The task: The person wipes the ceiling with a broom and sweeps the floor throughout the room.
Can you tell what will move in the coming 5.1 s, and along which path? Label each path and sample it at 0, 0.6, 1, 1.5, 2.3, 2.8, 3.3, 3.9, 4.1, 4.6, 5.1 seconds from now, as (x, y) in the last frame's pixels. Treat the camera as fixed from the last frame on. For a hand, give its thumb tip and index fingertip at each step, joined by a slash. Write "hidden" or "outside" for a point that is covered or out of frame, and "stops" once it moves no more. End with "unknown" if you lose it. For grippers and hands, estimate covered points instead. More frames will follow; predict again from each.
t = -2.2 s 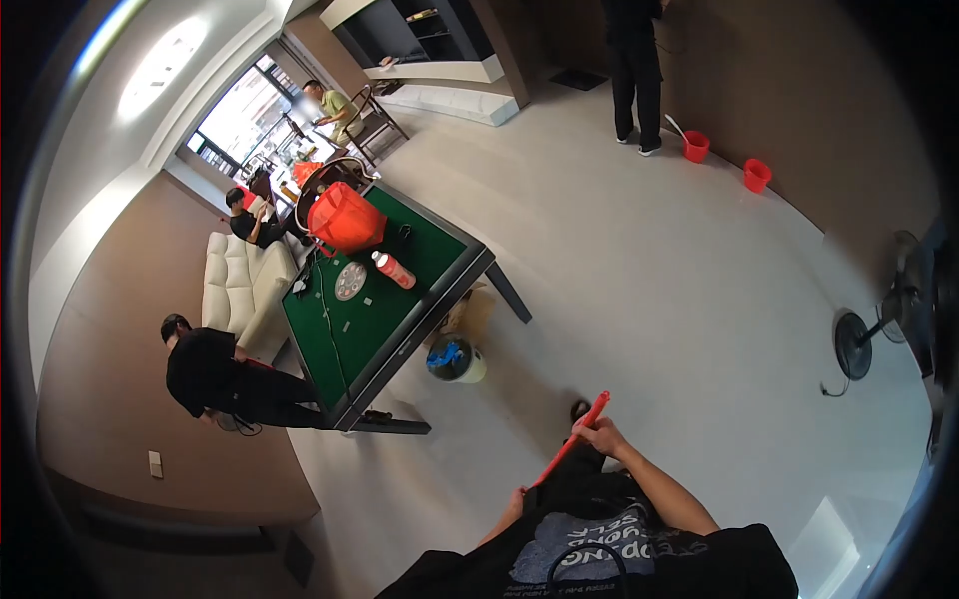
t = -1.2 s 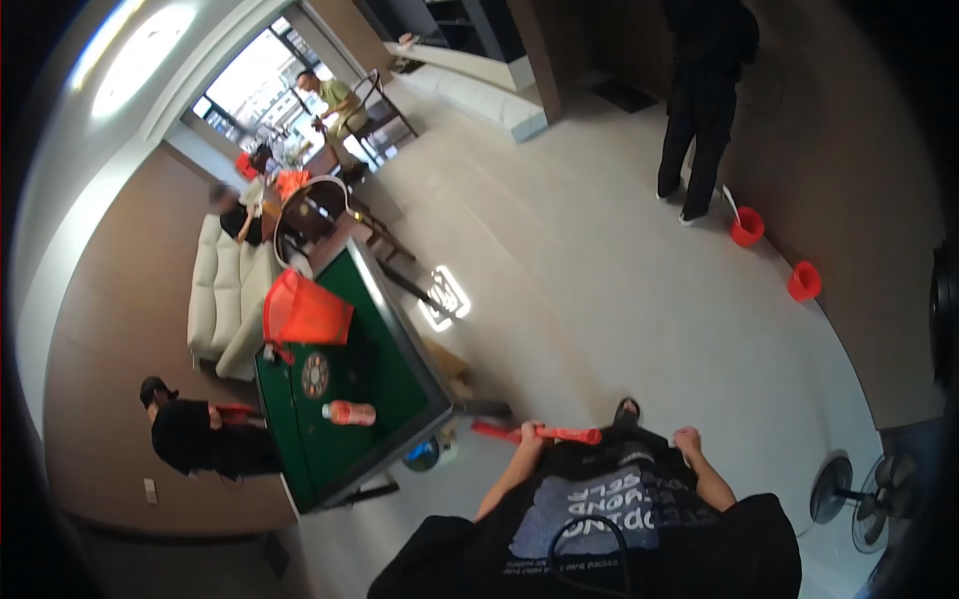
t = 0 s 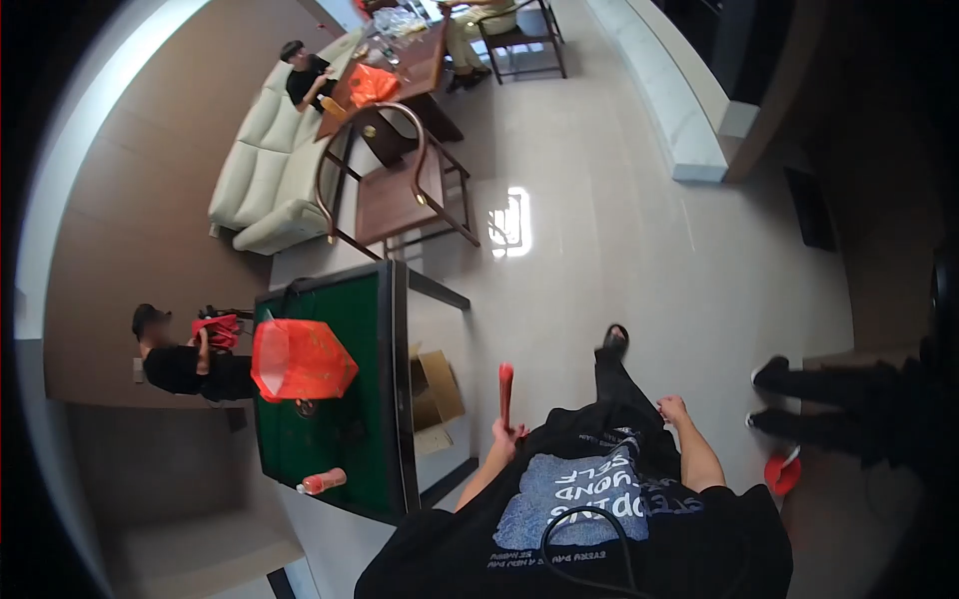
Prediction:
red long-handled broom: (505, 416) (528, 293) (511, 148) (567, 7) outside outside outside outside outside outside outside
left hand: (501, 416)/(508, 425) (532, 284)/(533, 292) (520, 148)/(525, 161) (568, 41)/(567, 40) outside outside outside outside outside outside outside
right hand: (660, 403)/(660, 405) (639, 213)/(637, 217) (662, 150)/(662, 155) outside outside outside outside outside outside outside outside

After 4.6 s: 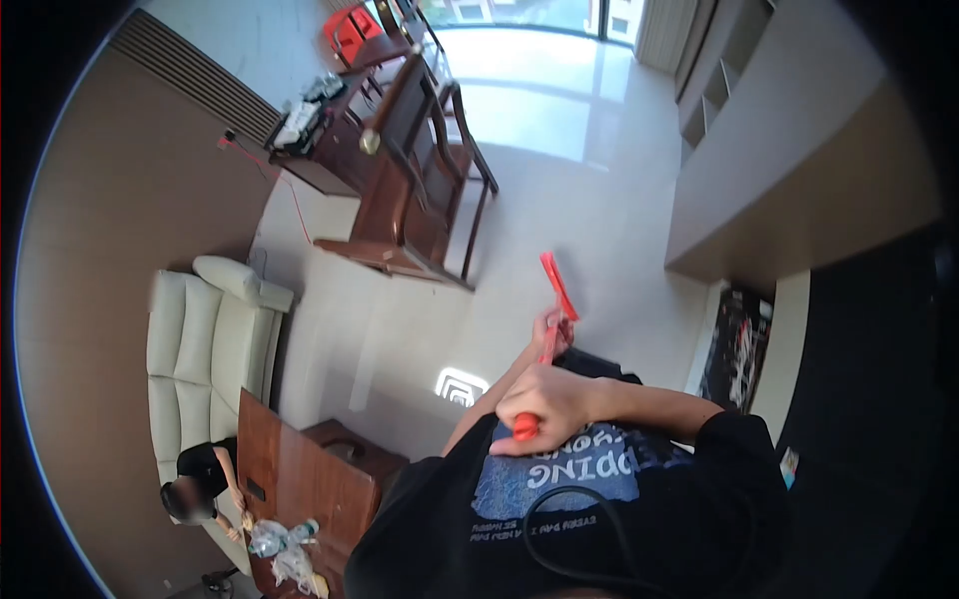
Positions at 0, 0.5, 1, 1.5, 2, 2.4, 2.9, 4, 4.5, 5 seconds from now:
red long-handled broom: (551, 338) (562, 138) (563, 39) (507, 11) outside (435, 2) (431, 9) (419, 5) (444, 1) (428, 19)
left hand: (552, 302)/(558, 314) (573, 175)/(578, 177) (567, 74)/(566, 78) (510, 47)/(510, 49) (476, 9)/(473, 10) (435, 35)/(435, 34) (438, 35)/(440, 38) (421, 29)/(422, 30) (450, 28)/(451, 29) (432, 46)/(433, 47)
right hand: (508, 449)/(540, 425) (513, 105)/(533, 107) outside outside outside outside outside outside outside outside

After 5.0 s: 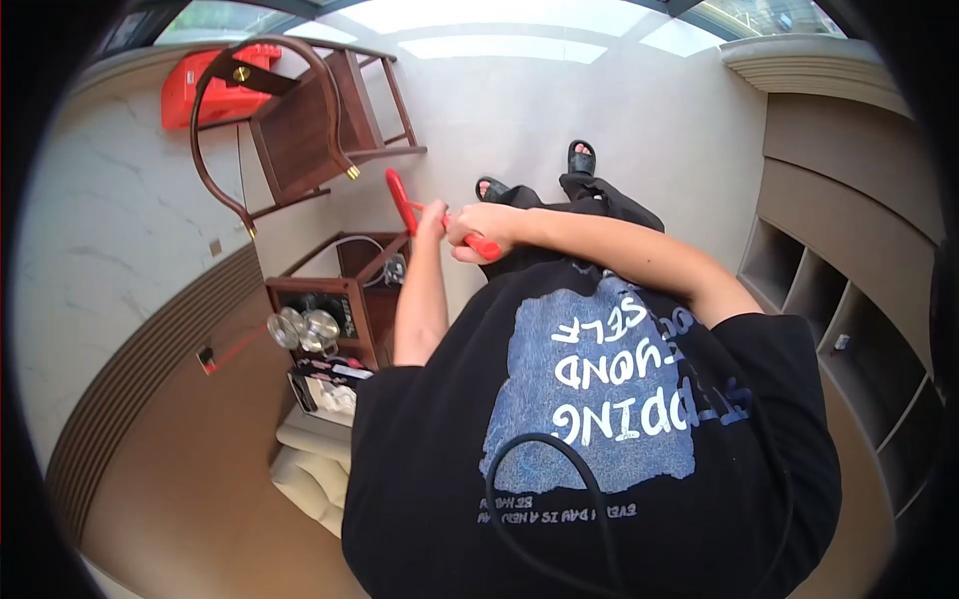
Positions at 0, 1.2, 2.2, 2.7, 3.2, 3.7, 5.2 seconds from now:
red long-handled broom: (445, 222) (556, 195) (537, 205) (647, 198) (588, 177) (640, 163) (702, 157)
left hand: (445, 204)/(449, 206) (539, 179)/(533, 178) (525, 189)/(524, 192) (616, 183)/(614, 187) (564, 166)/(564, 168) (607, 150)/(604, 147) (686, 151)/(682, 153)
right hand: (466, 263)/(479, 251) (590, 213)/(606, 216) (570, 227)/(587, 230) (707, 217)/(705, 225) (635, 203)/(641, 206) (704, 183)/(706, 195) (750, 177)/(743, 182)

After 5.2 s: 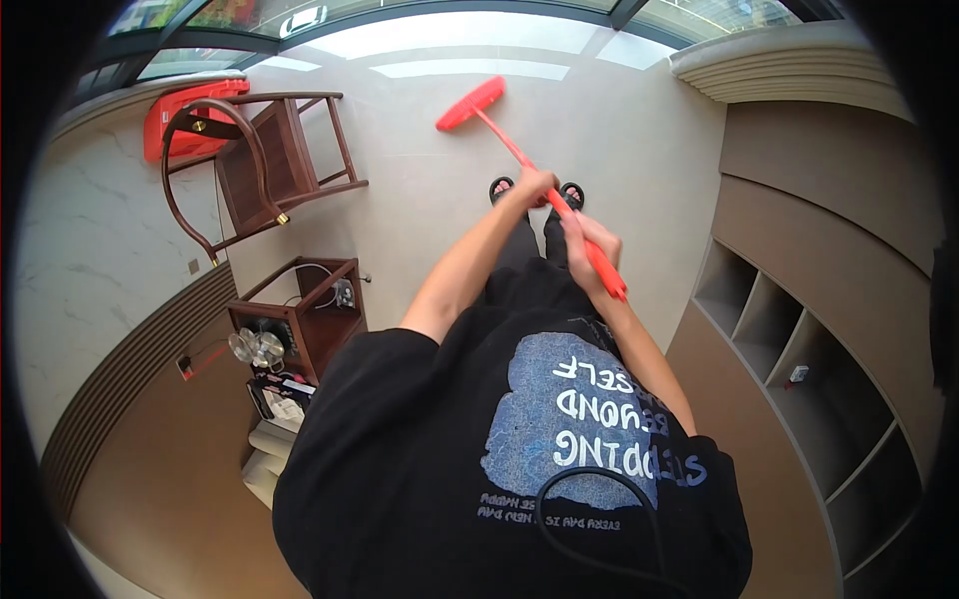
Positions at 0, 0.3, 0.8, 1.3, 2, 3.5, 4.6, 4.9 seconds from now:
red long-handled broom: (550, 195) (565, 194) (480, 124) (561, 201) (491, 166) (530, 137) (514, 108) (567, 169)
left hand: (558, 185)/(551, 187) (586, 205)/(582, 207) (491, 119)/(485, 119) (557, 181)/(554, 181) (488, 149)/(488, 152) (514, 117)/(510, 122) (510, 93)/(507, 98) (557, 151)/(555, 160)
right hand: (573, 217)/(569, 222) (624, 263)/(615, 273) (477, 149)/(488, 158) (595, 255)/(601, 270) (495, 186)/(506, 198) (562, 169)/(564, 185) (520, 128)/(525, 143) (595, 208)/(590, 223)

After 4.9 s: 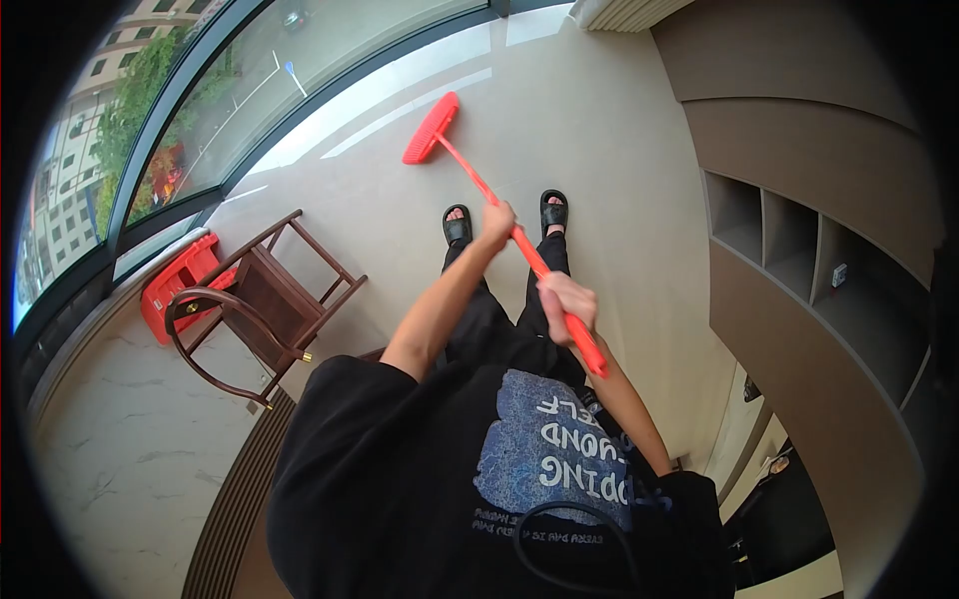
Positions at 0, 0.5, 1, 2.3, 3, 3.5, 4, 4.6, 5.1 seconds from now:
red long-handled broom: (515, 232) (447, 205) (469, 224) (501, 237) (521, 176) (568, 251) (529, 224) (642, 253) (658, 251)
left hand: (504, 202)/(508, 210) (437, 171)/(439, 178) (462, 196)/(460, 201) (501, 211)/(494, 214) (514, 153)/(508, 160) (558, 219)/(548, 225) (513, 208)/(507, 201) (613, 210)/(606, 210) (628, 227)/(627, 225)
right hand: (549, 289)/(551, 304) (461, 265)/(469, 273) (494, 271)/(503, 285) (530, 295)/(541, 308) (553, 209)/(562, 230) (587, 328)/(604, 346) (564, 287)/(567, 301) (683, 336)/(689, 351) (715, 317)/(706, 327)

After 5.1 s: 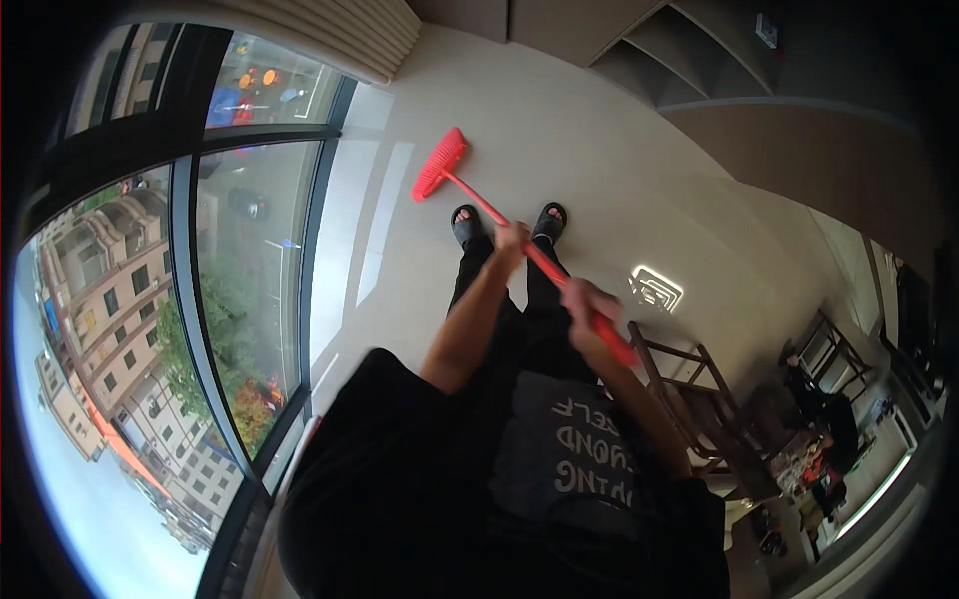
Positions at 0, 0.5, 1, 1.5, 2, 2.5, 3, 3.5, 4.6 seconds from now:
red long-handled broom: (527, 247) (439, 199) (473, 211) (481, 213) (474, 199) (558, 233) (551, 220) (556, 212) (397, 117)
left hand: (522, 225)/(521, 224) (442, 174)/(450, 174) (476, 190)/(474, 194) (489, 184)/(486, 189) (478, 172)/(481, 174) (550, 205)/(543, 207) (537, 193)/(536, 198) (544, 183)/(538, 190) (431, 105)/(423, 110)
right hand: (575, 292)/(576, 308) (429, 239)/(454, 257) (496, 243)/(496, 258) (510, 263)/(522, 286) (489, 240)/(493, 247) (613, 295)/(611, 301) (597, 260)/(599, 275) (607, 263)/(616, 276) (364, 117)/(371, 144)

